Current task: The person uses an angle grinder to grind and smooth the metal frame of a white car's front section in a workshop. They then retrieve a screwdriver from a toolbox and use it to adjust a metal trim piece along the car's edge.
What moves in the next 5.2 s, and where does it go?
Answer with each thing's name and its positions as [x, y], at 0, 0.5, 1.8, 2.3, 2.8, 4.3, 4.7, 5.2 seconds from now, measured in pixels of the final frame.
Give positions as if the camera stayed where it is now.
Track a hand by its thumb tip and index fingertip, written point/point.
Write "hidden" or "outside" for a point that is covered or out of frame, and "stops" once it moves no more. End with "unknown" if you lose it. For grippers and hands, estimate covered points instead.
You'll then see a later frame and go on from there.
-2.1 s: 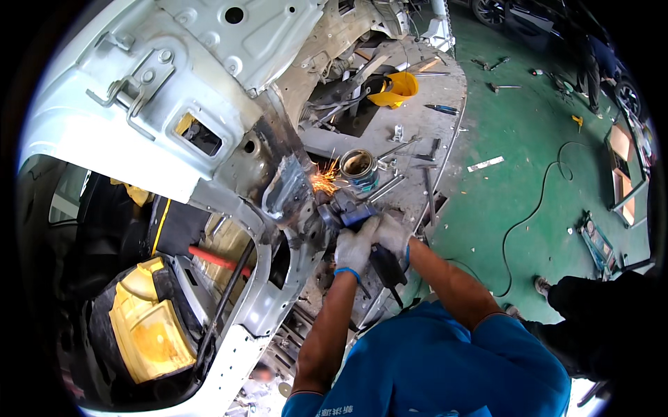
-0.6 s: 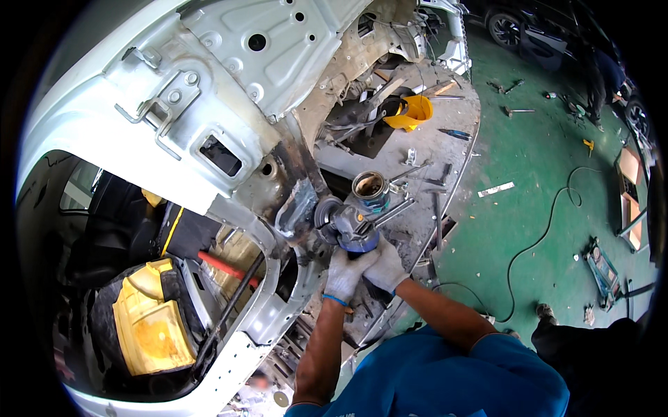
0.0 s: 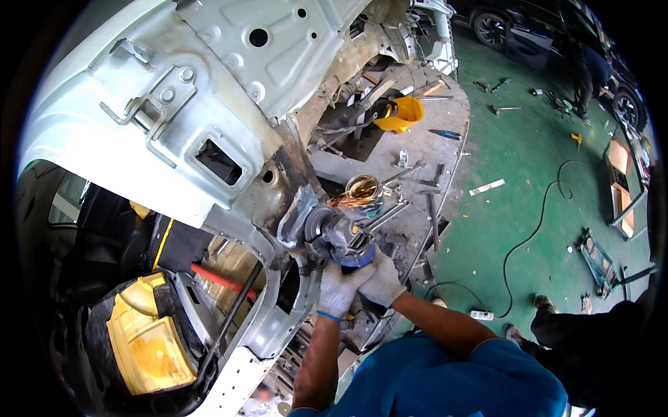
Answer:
blue and grey angle grinder: [353, 253] [349, 256] [357, 241] [363, 231] [362, 224] [362, 215] [357, 223] [372, 231]
left hand: [372, 268]/[358, 251] [366, 269]/[355, 252] [377, 250]/[357, 244] [384, 237]/[372, 226] [381, 226]/[368, 213] [380, 219]/[366, 209] [379, 225]/[366, 216] [392, 231]/[383, 228]
right hand: [348, 271]/[356, 244] [341, 273]/[345, 249] [353, 260]/[349, 240] [365, 252]/[358, 227] [369, 238]/[367, 211] [374, 228]/[375, 212] [366, 234]/[364, 222] [375, 250]/[372, 234]

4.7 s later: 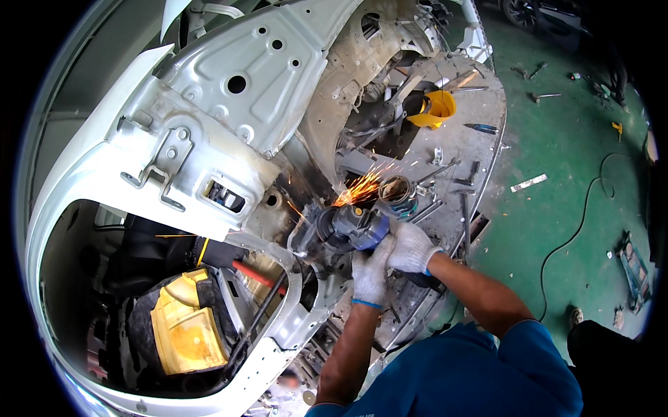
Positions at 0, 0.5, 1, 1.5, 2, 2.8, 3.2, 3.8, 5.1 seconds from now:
blue and grey angle grinder: [371, 232] [386, 240] [373, 241] [378, 250] [375, 248] [373, 248] [373, 249] [361, 257] [358, 259]
left hand: [387, 237]/[379, 226] [402, 242]/[397, 237] [381, 241]/[373, 240] [386, 252]/[381, 248] [385, 248]/[377, 246] [383, 248]/[377, 245] [381, 252]/[375, 245] [378, 269]/[370, 250] [373, 273]/[367, 254]
right hand: [380, 243]/[381, 230] [388, 258]/[389, 242] [373, 259]/[367, 243] [381, 269]/[377, 251] [373, 267]/[369, 249] [370, 265]/[369, 246] [369, 267]/[369, 244] [358, 271]/[365, 250] [359, 273]/[373, 254]

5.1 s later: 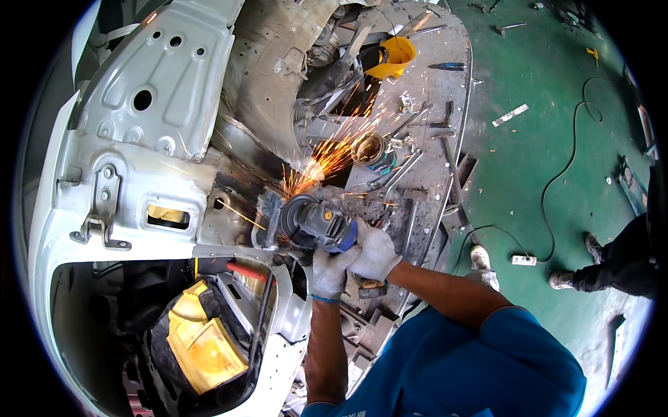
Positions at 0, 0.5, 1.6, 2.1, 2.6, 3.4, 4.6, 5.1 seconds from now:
blue and grey angle grinder: [337, 237] [345, 235] [334, 228] [386, 232] [403, 247] [423, 282] [412, 315] [400, 334]
steel pick hammer: [451, 162] [451, 162] [451, 162] [451, 162] [451, 162] [451, 162] [426, 184] [334, 211]
left hand: [356, 249]/[346, 228] [364, 244]/[351, 228] [360, 232]/[344, 218] [402, 258]/[378, 241] [411, 319]/[404, 281] [419, 317]/[422, 313] [404, 340]/[401, 334] [400, 352]/[398, 346]
right hand: [342, 251]/[352, 227] [346, 253]/[348, 228] [342, 245]/[340, 222] [381, 250]/[383, 233] [397, 251]/[397, 249] [415, 284]/[416, 282] [391, 224]/[393, 219] [321, 248]/[329, 242]

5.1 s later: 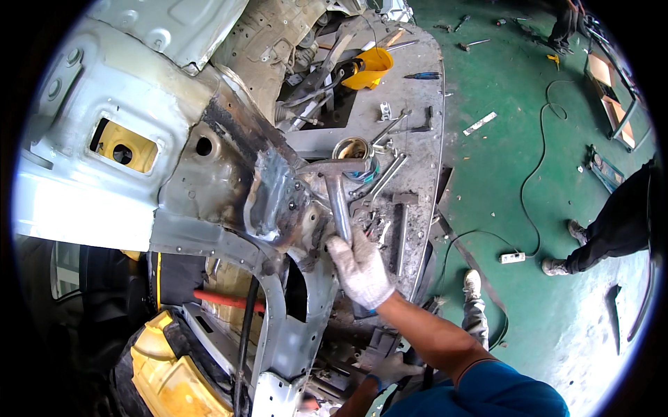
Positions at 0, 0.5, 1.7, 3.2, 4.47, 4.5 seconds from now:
steel pick hammer: [337, 201] [347, 189] [353, 193] [363, 164] [365, 199] [348, 205]
right hand: [330, 243]/[336, 238] [339, 228]/[347, 226] [340, 226]/[342, 219] [354, 207]/[364, 195] [325, 232]/[325, 243] [323, 235]/[324, 243]

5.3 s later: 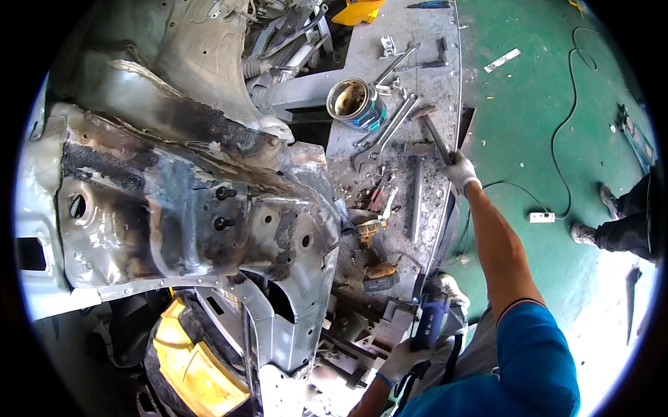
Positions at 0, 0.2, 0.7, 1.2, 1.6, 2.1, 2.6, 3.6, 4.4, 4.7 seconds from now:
blue and grey angle grinder: [431, 316] [433, 312] [468, 294] [474, 309] [433, 256] [350, 212] [333, 226] [324, 224] [324, 232] [323, 222]
left hand: [433, 353]/[430, 348] [438, 348]/[437, 342] [468, 343]/[466, 321] [441, 374]/[454, 321] [430, 333]/[423, 285] [377, 250]/[355, 210] [359, 243]/[340, 229] [356, 237]/[335, 228] [351, 254]/[325, 229] [352, 248]/[328, 226]
right hand: [443, 170]/[447, 161] [469, 236]/[472, 231] [476, 285]/[456, 276] [482, 291]/[469, 280] [413, 285]/[420, 250] [357, 246]/[364, 195] [335, 262]/[325, 222] [331, 263]/[318, 227] [330, 257]/[318, 213] [329, 249]/[314, 207]

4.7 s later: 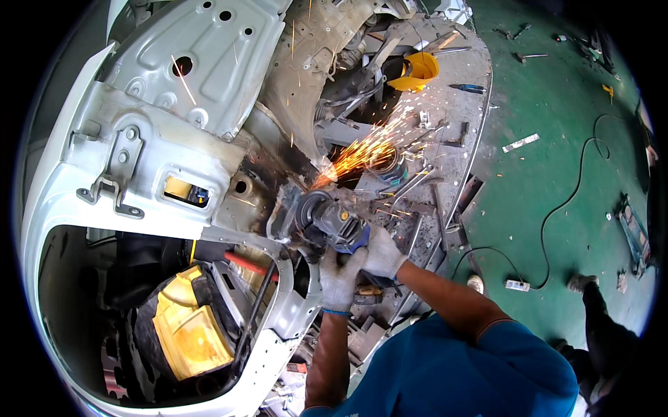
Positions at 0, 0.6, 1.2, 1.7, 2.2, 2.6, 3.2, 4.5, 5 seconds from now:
blue and grey angle grinder: [350, 237] [349, 234] [352, 240] [352, 233] [356, 231] [356, 227] [358, 221] [384, 265] [361, 265]
left hand: [362, 253]/[353, 239] [362, 251]/[353, 238] [365, 249]/[355, 239] [368, 241]/[357, 235] [374, 235]/[362, 232] [371, 232]/[361, 231] [373, 224]/[363, 220] [392, 270]/[390, 260] [370, 275]/[360, 263]
right hand: [348, 253]/[346, 227] [347, 253]/[347, 228] [352, 253]/[348, 230] [353, 248]/[342, 233] [358, 245]/[348, 232] [358, 242]/[349, 229] [358, 235]/[352, 222] [379, 277]/[380, 263] [353, 275]/[354, 261]

